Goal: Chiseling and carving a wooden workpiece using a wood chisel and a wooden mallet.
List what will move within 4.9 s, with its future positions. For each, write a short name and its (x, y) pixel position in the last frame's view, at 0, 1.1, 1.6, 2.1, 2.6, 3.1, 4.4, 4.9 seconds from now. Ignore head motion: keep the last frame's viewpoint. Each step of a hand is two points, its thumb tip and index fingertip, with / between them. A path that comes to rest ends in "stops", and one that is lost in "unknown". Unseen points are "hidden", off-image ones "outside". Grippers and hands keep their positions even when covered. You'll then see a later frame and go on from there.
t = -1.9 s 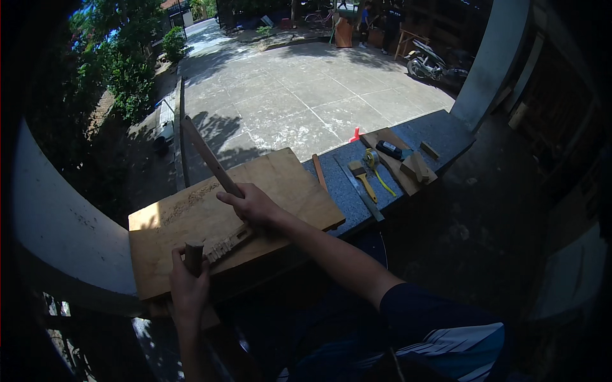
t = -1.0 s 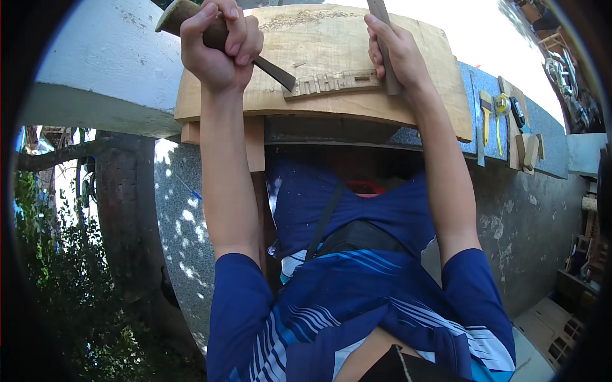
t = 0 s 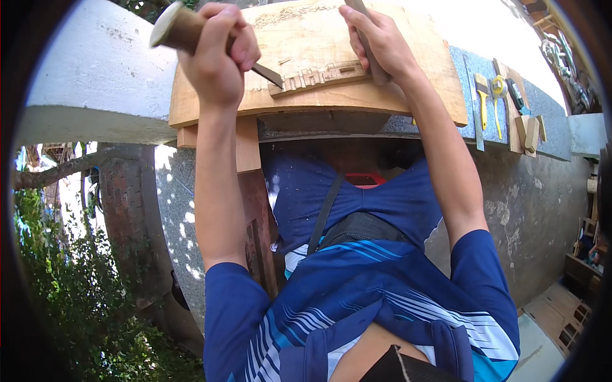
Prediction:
wood-handled chisel: (228, 48) (275, 64) (260, 71) (257, 43) (273, 45) (205, 82) (274, 27) (279, 36)
long wooden stick mallet: (363, 27) (436, 47) (407, 40) outside outside (386, 2) (390, 27) (385, 2)
left hand: (225, 11)/(240, 24) outside (270, 14)/(288, 11) (289, 38)/(302, 28) (293, 36)/(296, 32) (167, 70)/(177, 69) outside/(284, 4) (290, 11)/outside
right hand: (349, 5)/(357, 32) (435, 38)/(424, 73) (407, 36)/(409, 63) (447, 24)/(433, 29) (374, 24)/(377, 45) (373, 21)/(380, 43) (373, 20)/(378, 44) (412, 35)/(417, 70)

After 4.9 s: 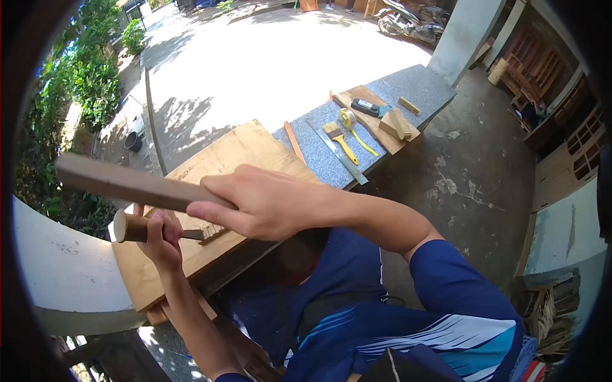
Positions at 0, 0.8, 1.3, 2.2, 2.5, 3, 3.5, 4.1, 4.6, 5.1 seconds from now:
wood-handled chisel: (158, 231) (168, 216) (159, 229) (164, 257) (154, 260) (212, 248) (217, 256) (217, 255) (192, 252) (180, 242)
long wooden stick mallet: (177, 196) (174, 144) (205, 144) stops
left hand: (153, 211)/(149, 194) (179, 200)/(170, 182) (169, 217)/(155, 201) (137, 254)/(136, 247) (153, 241)/(151, 231) (216, 253)/(204, 229) (218, 268)/(203, 233) (221, 266)/(202, 230) (204, 245)/(199, 219) (203, 242)/(208, 219)
right hand: (195, 210)/(227, 211) (198, 166)/(217, 192) (206, 157)/(217, 174) (204, 169)/(217, 178) stops

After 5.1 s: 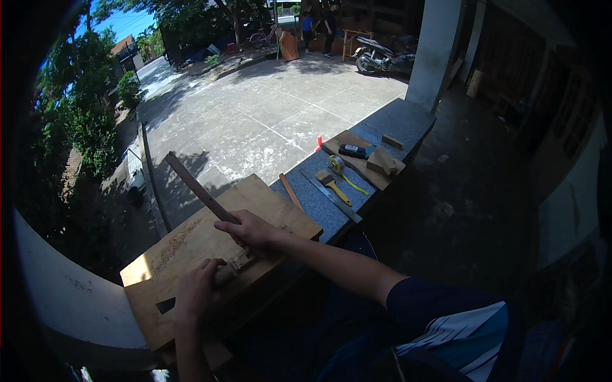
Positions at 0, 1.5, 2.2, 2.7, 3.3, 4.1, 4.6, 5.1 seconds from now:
wood-handled chisel: (196, 288) (161, 271) (184, 264) (200, 269) (209, 276) (180, 259) (171, 270) (173, 272)
long wooden stick mallet: (211, 203) (232, 228) (241, 236) (245, 239) (264, 222) (177, 254) (125, 272) (149, 272)
left hand: (217, 288)/(220, 267) (133, 245)/(139, 240) (161, 223)/(163, 220) (177, 216)/(173, 210) (184, 217)/(177, 204) (167, 229)/(161, 219) (162, 246)/(155, 237) (157, 254)/(151, 246)
right hand: (215, 225)/(228, 233) (215, 227)/(233, 236) (214, 221)/(229, 234) (213, 222)/(229, 234) (205, 191)/(234, 205) unknown

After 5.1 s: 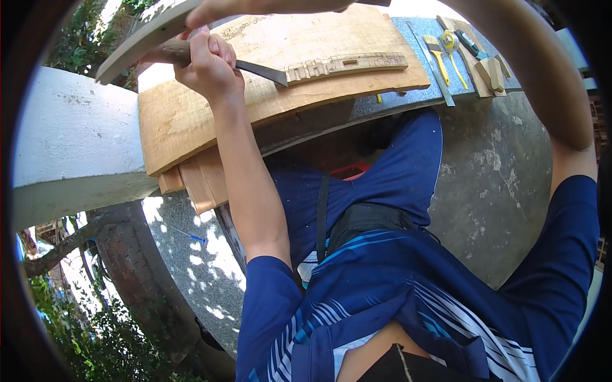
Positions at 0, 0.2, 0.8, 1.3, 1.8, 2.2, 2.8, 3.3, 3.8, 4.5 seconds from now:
wood-handled chisel: (215, 60) (216, 66) (219, 73) (236, 35) (269, 15) (234, 36) (230, 68) (228, 75) (228, 75) (261, 37)
long wooden stick mallet: (186, 17) (177, 20) (379, 26) (362, 24) (364, 17) (363, 19) (372, 28) (368, 28) (363, 27) (382, 34)
left hand: (202, 31)/(197, 22) (203, 35)/(196, 28) (196, 48)/(190, 40) outside outside (212, 8)/outside (178, 65)/(198, 32) (163, 79)/(183, 51) (167, 78)/(188, 59) outside
right hand: (191, 11)/(285, 7) (208, 8)/(290, 9) outside/(353, 12) (348, 20)/(361, 47) (358, 21)/(365, 46) (360, 23)/(366, 47) (362, 23)/(368, 47) (357, 27)/(367, 51) (350, 36)/(368, 53) (378, 11)/(380, 48)

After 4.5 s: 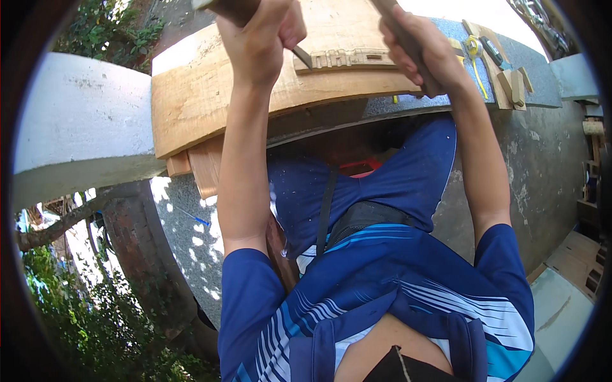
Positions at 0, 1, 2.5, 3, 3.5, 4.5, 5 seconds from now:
wood-handled chisel: (273, 29) (313, 61) (385, 29) (376, 42) (371, 47) (236, 39) (260, 62)
long wooden stick mallet: (404, 33) (486, 41) (510, 52) (497, 57) (474, 77) (429, 61) (424, 65)
left hand: outside outside (417, 36)/(411, 16) (422, 55)/(419, 25) (416, 63)/(414, 31) (257, 38)/(251, 19) (289, 59)/(289, 28)
right hand: (401, 8)/(400, 47) (511, 42)/(481, 81) (498, 86)/(476, 107) (492, 103)/(473, 121) (493, 110)/(473, 129) (429, 102)/(422, 119) (426, 113)/(423, 126)

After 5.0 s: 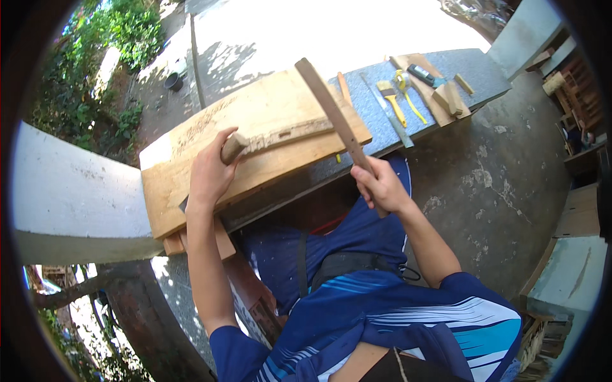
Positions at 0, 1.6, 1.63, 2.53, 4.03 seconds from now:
wood-handled chisel: (220, 160) (218, 161) (218, 161) (192, 165) (187, 140)
long wooden stick mallet: (342, 129) (275, 95) (273, 97) (279, 106) (286, 126)
notched wooden workpiece strip: (285, 136) (274, 144) (274, 146) (269, 150) (269, 150)
left hand: (241, 154)/(236, 128) (234, 171)/(225, 158) (236, 171)/(227, 158) (212, 153)/(205, 148) (160, 108)/(167, 92)
right hand: (352, 169)/(356, 179) (263, 122)/(284, 118) (258, 119)/(278, 119) (261, 113)/(281, 125) (255, 119)/(276, 129)

